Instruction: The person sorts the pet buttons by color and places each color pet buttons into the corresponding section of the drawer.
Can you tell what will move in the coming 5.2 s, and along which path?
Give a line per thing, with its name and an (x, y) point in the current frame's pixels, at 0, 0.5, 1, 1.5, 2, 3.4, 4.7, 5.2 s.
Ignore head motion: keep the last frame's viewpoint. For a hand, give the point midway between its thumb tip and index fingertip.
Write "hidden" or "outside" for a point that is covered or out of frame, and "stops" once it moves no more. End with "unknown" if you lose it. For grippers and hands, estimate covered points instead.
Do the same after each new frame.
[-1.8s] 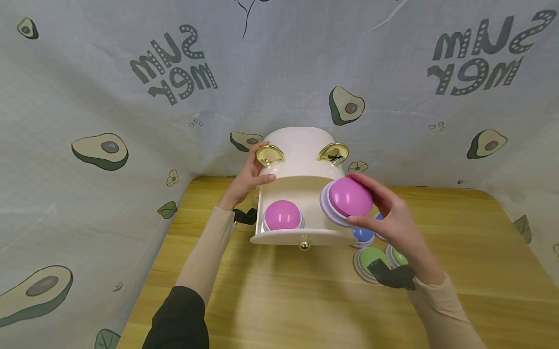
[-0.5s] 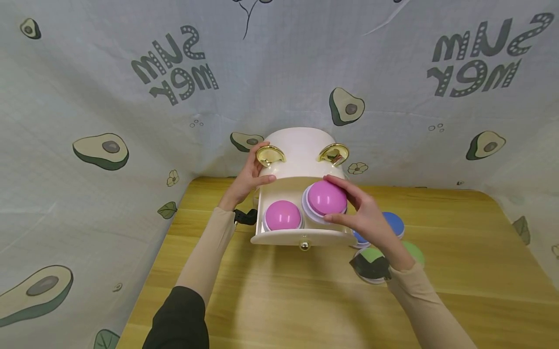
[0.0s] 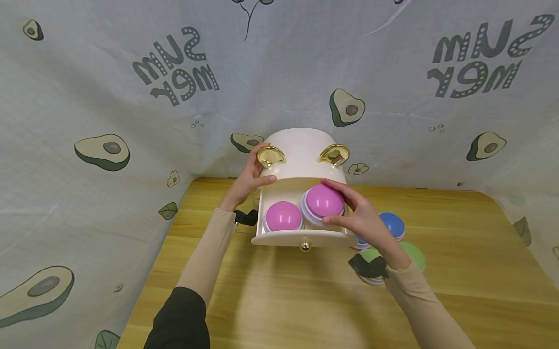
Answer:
right hand: (333, 201) (331, 200) (331, 201) (332, 203) (333, 202) (343, 215) (329, 258) (322, 267)

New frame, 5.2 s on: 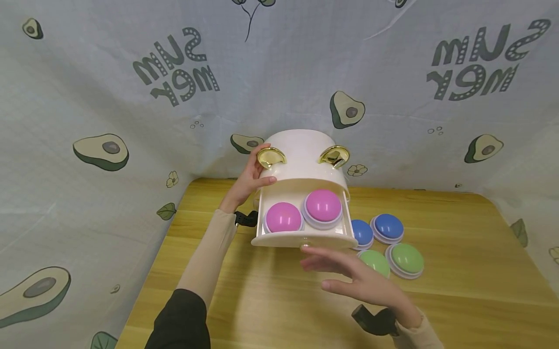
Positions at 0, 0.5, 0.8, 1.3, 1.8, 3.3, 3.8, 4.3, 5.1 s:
white arched drawer with gold knob: (305, 228) (305, 228) (305, 228) (304, 228) (304, 223) (303, 208) (303, 205) (302, 199) (302, 195)
right hand: (323, 268) (316, 265) (314, 264) (313, 259) (313, 251) (310, 230) (310, 223) (309, 214) unknown

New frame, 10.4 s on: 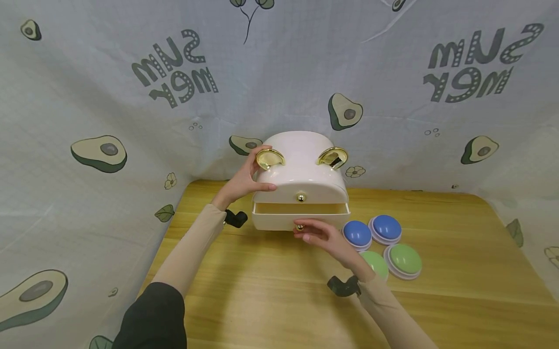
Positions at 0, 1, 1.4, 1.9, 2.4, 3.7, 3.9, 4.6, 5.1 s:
white rectangular drawer with gold knob: (300, 218) (301, 227) (301, 231) (302, 236) stops
right hand: (309, 231) (310, 251) (311, 257) (313, 266) (315, 271) (326, 276) (344, 270) (406, 250) (407, 254)

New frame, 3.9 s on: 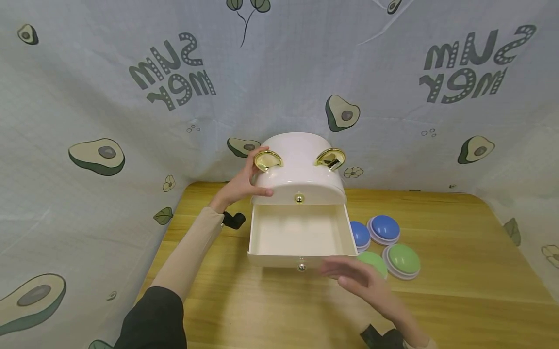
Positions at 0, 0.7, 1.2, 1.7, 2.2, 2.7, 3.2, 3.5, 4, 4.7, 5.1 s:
green pet button: (371, 264) (371, 264) (371, 264) (371, 264) (371, 264) (371, 264) (371, 264) (371, 267) (371, 268) (377, 265) (386, 255)
right hand: (342, 271) (403, 250) (405, 254) (398, 259) (393, 263) (390, 266) (389, 267) (385, 266) (385, 268) (390, 264) (399, 254)

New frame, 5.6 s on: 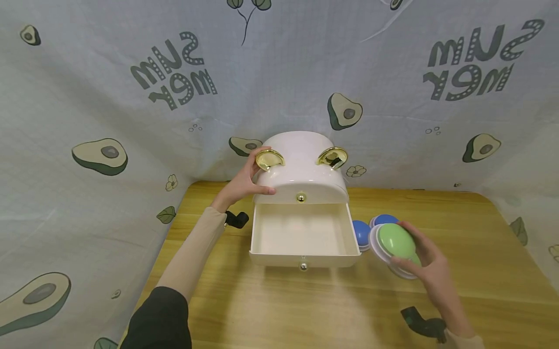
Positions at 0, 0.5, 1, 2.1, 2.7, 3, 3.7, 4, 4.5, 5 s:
green pet button: (393, 242) (386, 233) (372, 228) (326, 223) (297, 227) (287, 229) (279, 229) (276, 231) (274, 232) (274, 236)
right hand: (410, 242) (404, 232) (388, 227) (339, 221) (309, 224) (298, 226) (288, 226) (285, 228) (282, 229) (282, 232)

